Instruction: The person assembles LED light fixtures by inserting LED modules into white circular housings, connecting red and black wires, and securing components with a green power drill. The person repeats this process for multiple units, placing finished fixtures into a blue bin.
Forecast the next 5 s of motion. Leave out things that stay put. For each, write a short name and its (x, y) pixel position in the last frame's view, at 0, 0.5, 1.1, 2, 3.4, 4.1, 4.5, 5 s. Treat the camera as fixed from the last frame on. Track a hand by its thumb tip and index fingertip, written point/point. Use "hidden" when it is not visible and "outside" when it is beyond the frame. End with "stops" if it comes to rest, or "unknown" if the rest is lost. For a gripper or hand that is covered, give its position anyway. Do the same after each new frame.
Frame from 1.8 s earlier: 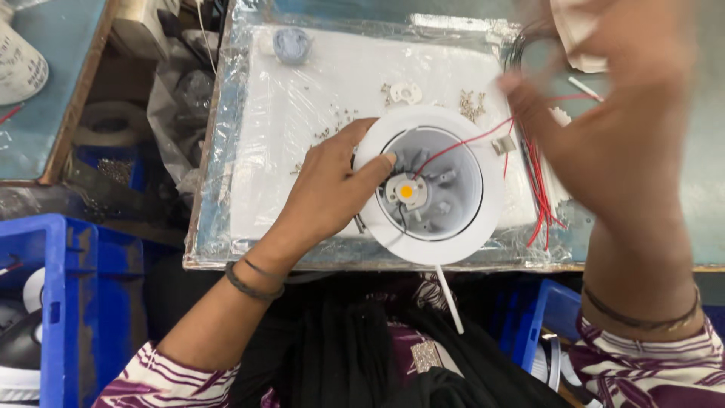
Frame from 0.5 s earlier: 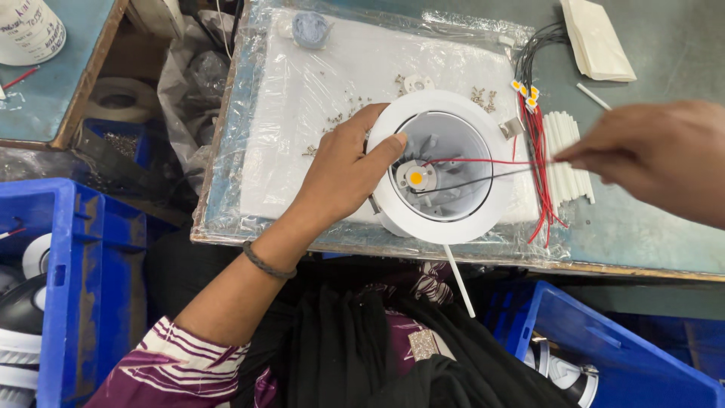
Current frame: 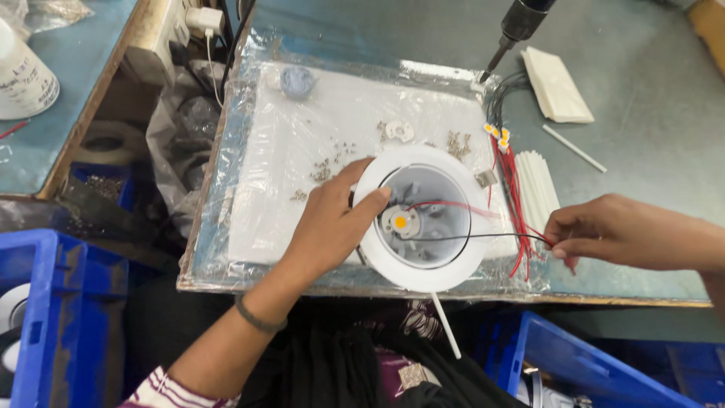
white circular light housing: (421, 218) (425, 225) (424, 225) (424, 231) (428, 212) (424, 222) (414, 228) (405, 213)
red and black LED wire pair: (476, 224) (421, 205) (416, 210) (417, 215) (422, 200) (417, 209) (419, 208) (419, 186)
left hand: (385, 189)/(382, 160) (387, 199)/(384, 168) (389, 198)/(386, 166) (389, 208)/(386, 173) (391, 309)/(403, 306) (440, 289)/(438, 284) (422, 298)/(424, 300) (457, 306)/(462, 285)
right hand: (557, 251)/(556, 251) (430, 233)/(423, 227) (418, 231)/(413, 231) (422, 237)/(424, 235) (416, 231)/(413, 223) (415, 247)/(412, 238) (434, 246)/(405, 228) (428, 313)/(423, 294)

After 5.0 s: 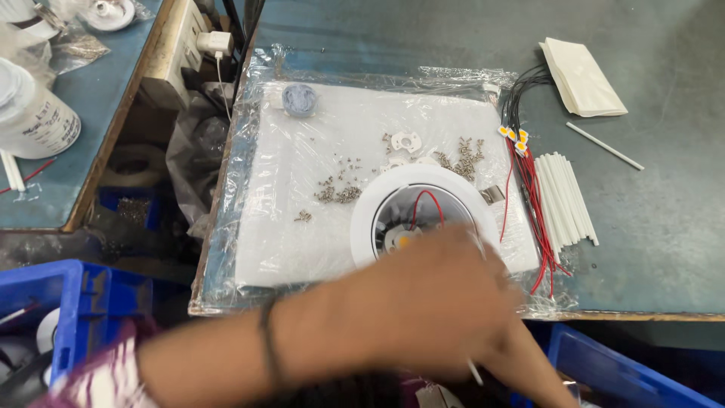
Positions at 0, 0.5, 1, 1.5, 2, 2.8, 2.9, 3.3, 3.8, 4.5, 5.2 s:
white circular light housing: (421, 224) (420, 229) (416, 239) (423, 250) (411, 231) (404, 232) (406, 229) (407, 234) (405, 231) stops
red and black LED wire pair: (426, 204) (413, 199) (402, 194) (404, 198) hidden hidden hidden hidden hidden hidden hidden
left hand: (473, 338)/(479, 314) (415, 241)/(403, 247) (402, 243)/(399, 251) (401, 255)/(408, 260) (404, 243)/(414, 231) (402, 228)/(401, 226) (405, 207)/(402, 210) (391, 228)/(393, 215) (388, 202)/(386, 208) (396, 218)/(388, 221) (389, 226)/(386, 224)
right hand: (450, 331)/(444, 310) (438, 317)/(435, 310) (435, 311)/(443, 303) (437, 320)/(446, 310) (429, 298)/(434, 299) (423, 295)/(433, 294) (425, 297)/(435, 296) (424, 297)/(432, 293) (425, 295)/(435, 295) (423, 292)/(431, 286) (420, 295)/(426, 286)

